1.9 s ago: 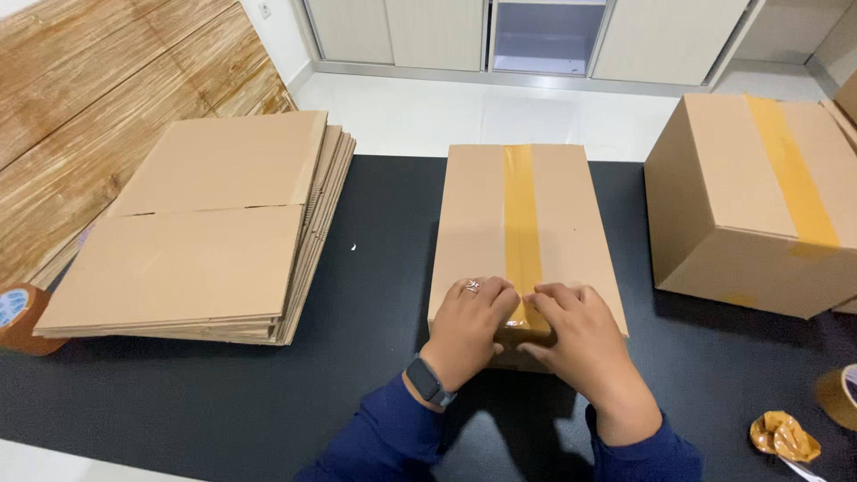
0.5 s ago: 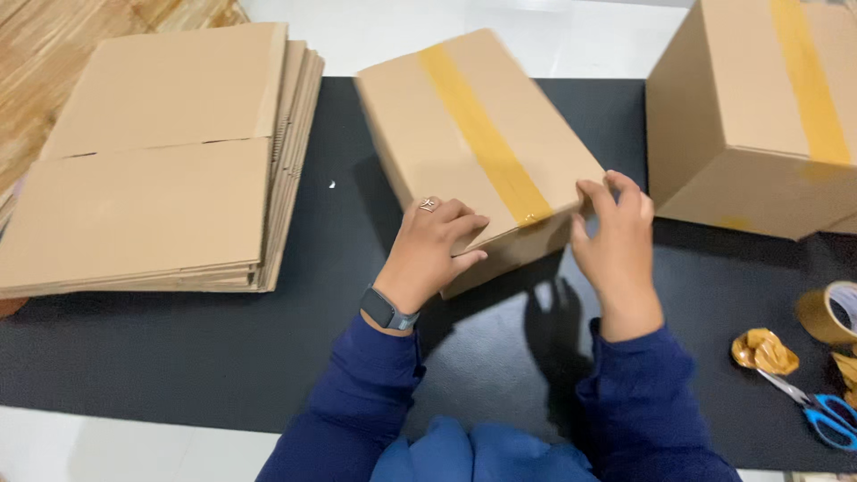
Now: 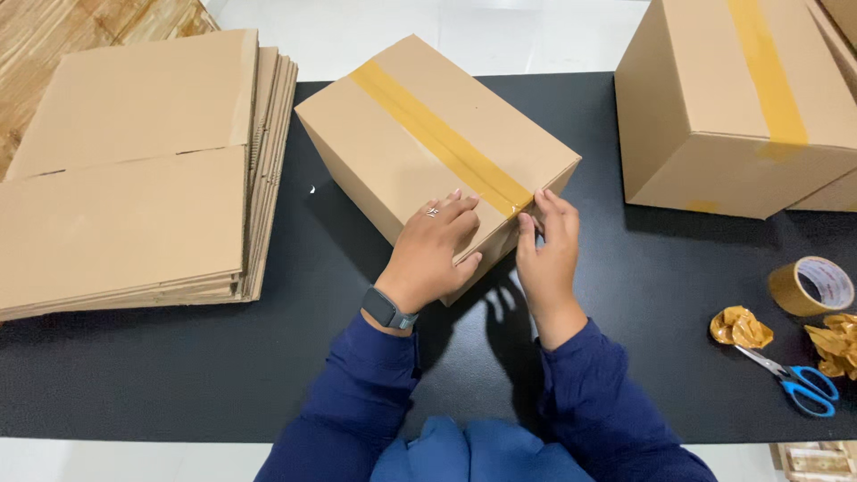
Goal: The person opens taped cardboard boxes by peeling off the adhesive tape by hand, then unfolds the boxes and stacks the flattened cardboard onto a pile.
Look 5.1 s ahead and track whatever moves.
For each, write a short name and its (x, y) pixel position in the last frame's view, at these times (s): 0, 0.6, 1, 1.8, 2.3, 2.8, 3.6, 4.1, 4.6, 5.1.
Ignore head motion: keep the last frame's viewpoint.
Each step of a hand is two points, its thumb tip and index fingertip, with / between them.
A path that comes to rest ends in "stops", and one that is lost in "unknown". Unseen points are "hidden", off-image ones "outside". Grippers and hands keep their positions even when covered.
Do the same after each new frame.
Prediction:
cardboard box: (435, 158) (425, 158) (421, 159) (424, 157) (428, 157) (431, 159) (427, 162) (415, 160) (406, 161) (429, 165)
strip of yellow-brown packing tape: (438, 137) (438, 137) (438, 137) (438, 137) (426, 134) (429, 139) (423, 134) (414, 138) (408, 139) (431, 150)
left hand: (482, 260)/(476, 230) (479, 260)/(470, 227) (479, 260)/(487, 214) (485, 259)/(468, 219) (487, 244)/(460, 199) (467, 227)/(464, 192) (480, 237)/(479, 189) (491, 245)/(506, 198) (486, 245)/(497, 202) (475, 263)/(497, 221)
right hand: (527, 216)/(539, 195) (510, 195)/(513, 188) (530, 213)/(542, 189) (533, 201)/(537, 180) (510, 208)/(511, 190) (514, 208)/(512, 191) (496, 203)/(502, 203) (509, 195)/(512, 199) (507, 225)/(523, 209) (523, 231)/(524, 234)

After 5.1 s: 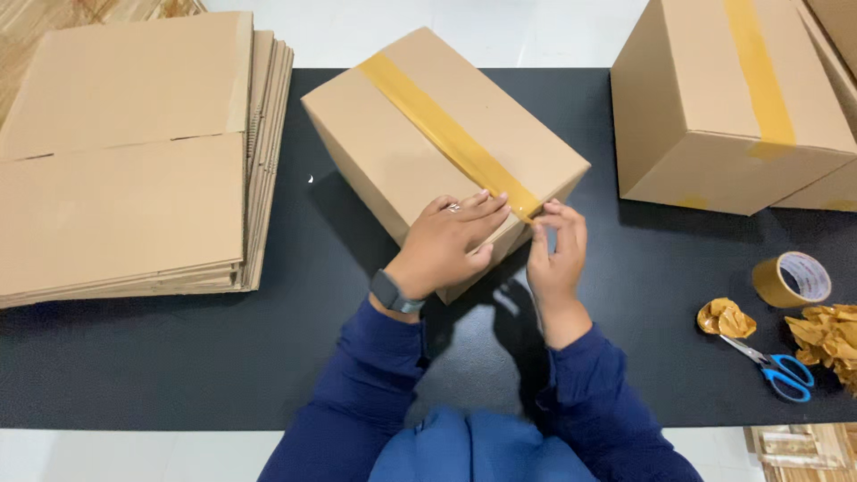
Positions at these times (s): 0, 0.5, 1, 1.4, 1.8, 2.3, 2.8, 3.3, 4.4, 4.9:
cardboard box: (442, 153) (463, 168) (460, 167) (468, 167) (468, 167) (468, 167) (489, 179) (519, 181) (538, 194) (540, 193)
strip of yellow-brown packing tape: (449, 137) (466, 148) (451, 133) (459, 145) (458, 130) (466, 125) (487, 140) (474, 174) (444, 182) (421, 196)
left hand: (489, 250)/(511, 209) (481, 262)/(507, 218) (483, 248)/(494, 207) (493, 234)/(492, 230) (490, 219)/(481, 216) (468, 203)/(461, 152) (495, 246)/(477, 195) (538, 259)/(528, 238) (460, 220)/(425, 150) (450, 210)/(429, 144)
right hand: (536, 219)/(537, 222) (553, 223)/(546, 219) (490, 208)/(485, 204) (495, 247)/(500, 235) (510, 214)/(494, 181) (524, 206)/(519, 185) (581, 174)/(580, 173) (518, 242)/(507, 243) (473, 229)/(496, 162) (471, 238)/(463, 186)

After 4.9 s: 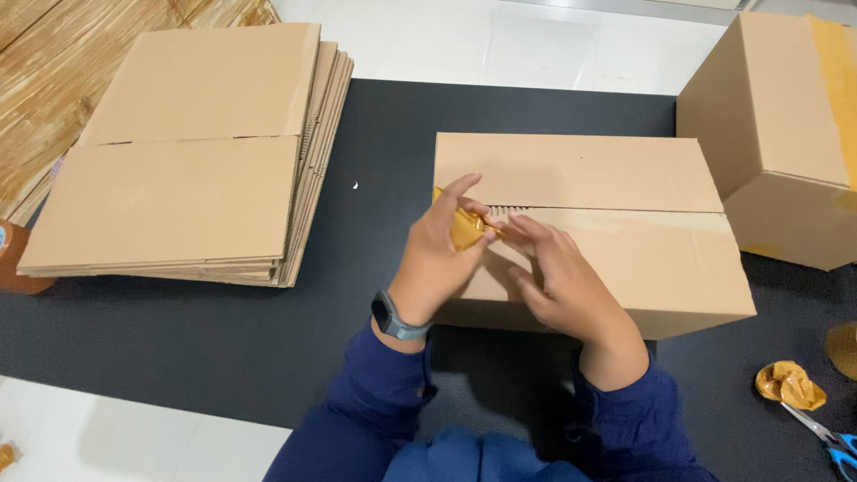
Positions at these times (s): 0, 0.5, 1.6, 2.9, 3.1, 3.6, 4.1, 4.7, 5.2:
strip of yellow-brown packing tape: (463, 222) (420, 189) (427, 195) (384, 174) (478, 227) (550, 264) (565, 284) (571, 272) (574, 271)
left hand: (491, 241)/(477, 172) (423, 196)/(393, 157) (434, 205)/(412, 158) (369, 180)/(334, 153) (461, 222)/(423, 187) (531, 290)/(526, 250) (543, 302)/(531, 237) (554, 297)/(549, 243) (556, 296)/(531, 236)
right hand: (510, 271)/(507, 217) (513, 259)/(516, 211) (505, 260)/(504, 231) (505, 258)/(503, 234) (520, 251)/(529, 222) (588, 262)/(588, 255) (607, 250)/(601, 251) (595, 254)/(606, 265) (608, 261)/(612, 274)

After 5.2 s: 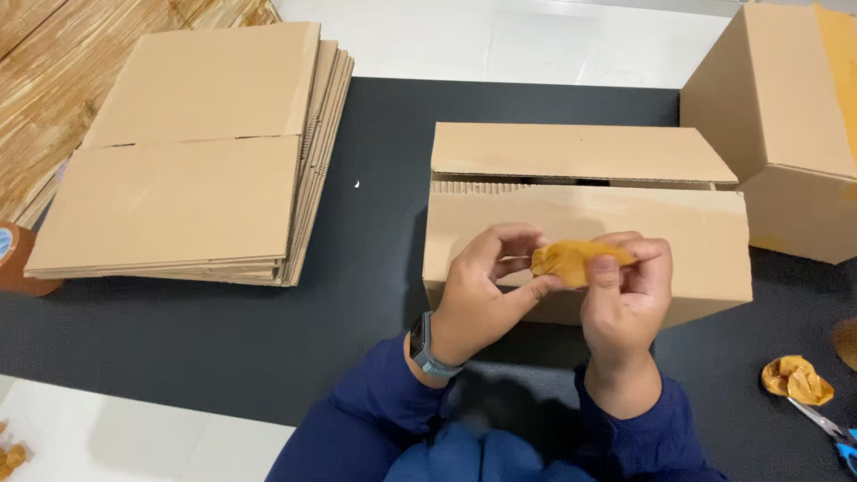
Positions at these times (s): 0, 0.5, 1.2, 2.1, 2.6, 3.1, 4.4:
cardboard box: (585, 222) (585, 222) (585, 222) (587, 227) (582, 230) (576, 232) (546, 204)
strip of yellow-brown packing tape: (578, 260) (589, 242) (559, 250) outside (792, 379) (772, 362) (774, 367)
left hand: (560, 284)/(534, 225) (563, 287)/(535, 224) (540, 259)/(523, 260) (560, 266)/(558, 241) (560, 268)/(557, 243) (554, 268)/(554, 244) (432, 223)/(397, 162)
right hand: (613, 249)/(618, 263) (624, 245)/(629, 251) (584, 229)/(582, 244) outside (808, 374)/(847, 377) (794, 374)/(785, 355) (635, 262)/(686, 253)

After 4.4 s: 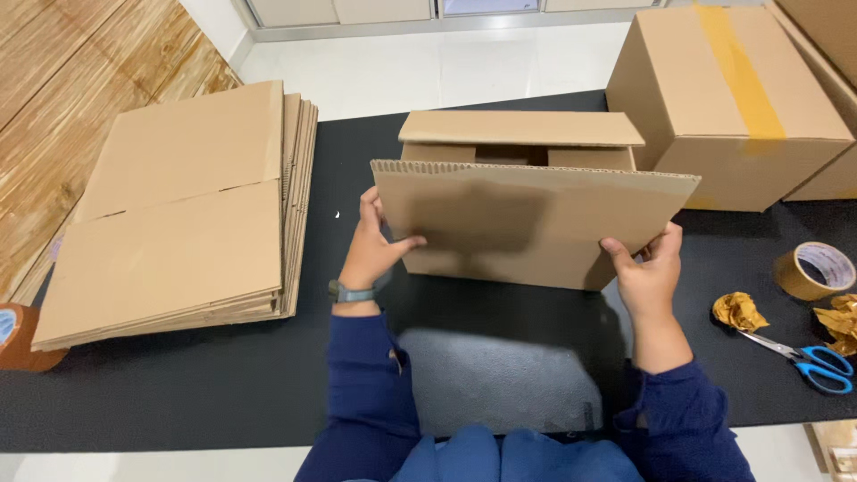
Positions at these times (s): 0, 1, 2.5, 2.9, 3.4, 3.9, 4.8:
cardboard box: (522, 201) (481, 223) (491, 224) (488, 229) (502, 216) (500, 216) (509, 211)
left hand: (426, 234)/(387, 185) (335, 206)/(344, 197) (351, 195)/(354, 192) (345, 198)/(354, 195) (352, 204)/(349, 193) (357, 205)/(349, 192) (358, 207)/(349, 195)
right hand: (608, 239)/(648, 223) (616, 200)/(625, 173) (617, 229)/(618, 192) (625, 209)/(633, 189) (683, 174)/(658, 191) (574, 231)/(566, 222) (631, 265)/(637, 226)

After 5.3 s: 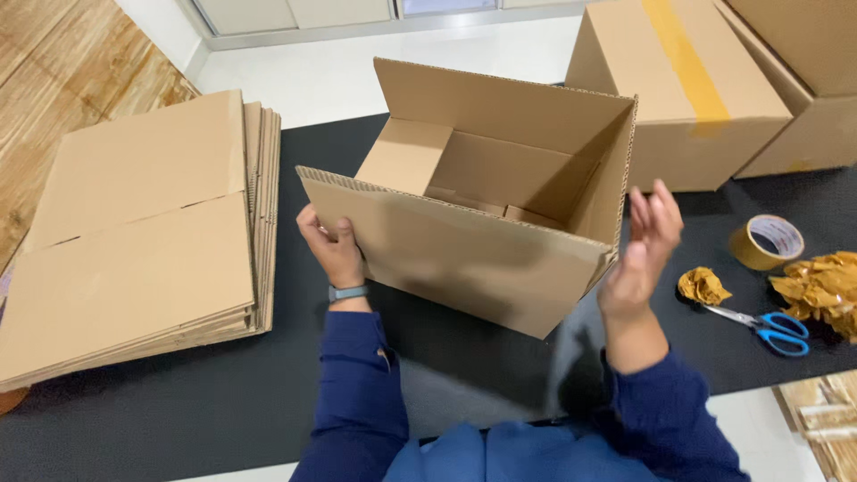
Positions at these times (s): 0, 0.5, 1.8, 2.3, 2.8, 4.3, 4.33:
cardboard box: (475, 201) (481, 165) (493, 165) (487, 161) (480, 155) (468, 161) (468, 160)
left hand: (346, 220)/(325, 208) (452, 278)/(453, 267) (430, 241)/(422, 190) (479, 300)/(417, 265) (431, 282)/(377, 245) (353, 247)/(344, 231) (348, 246)/(344, 231)
right hand: (633, 248)/(650, 206) (597, 241)/(622, 214) (474, 305)/(510, 256) (594, 202)/(609, 191) (588, 211)/(597, 187) (571, 228)/(583, 197) (567, 229)/(584, 197)

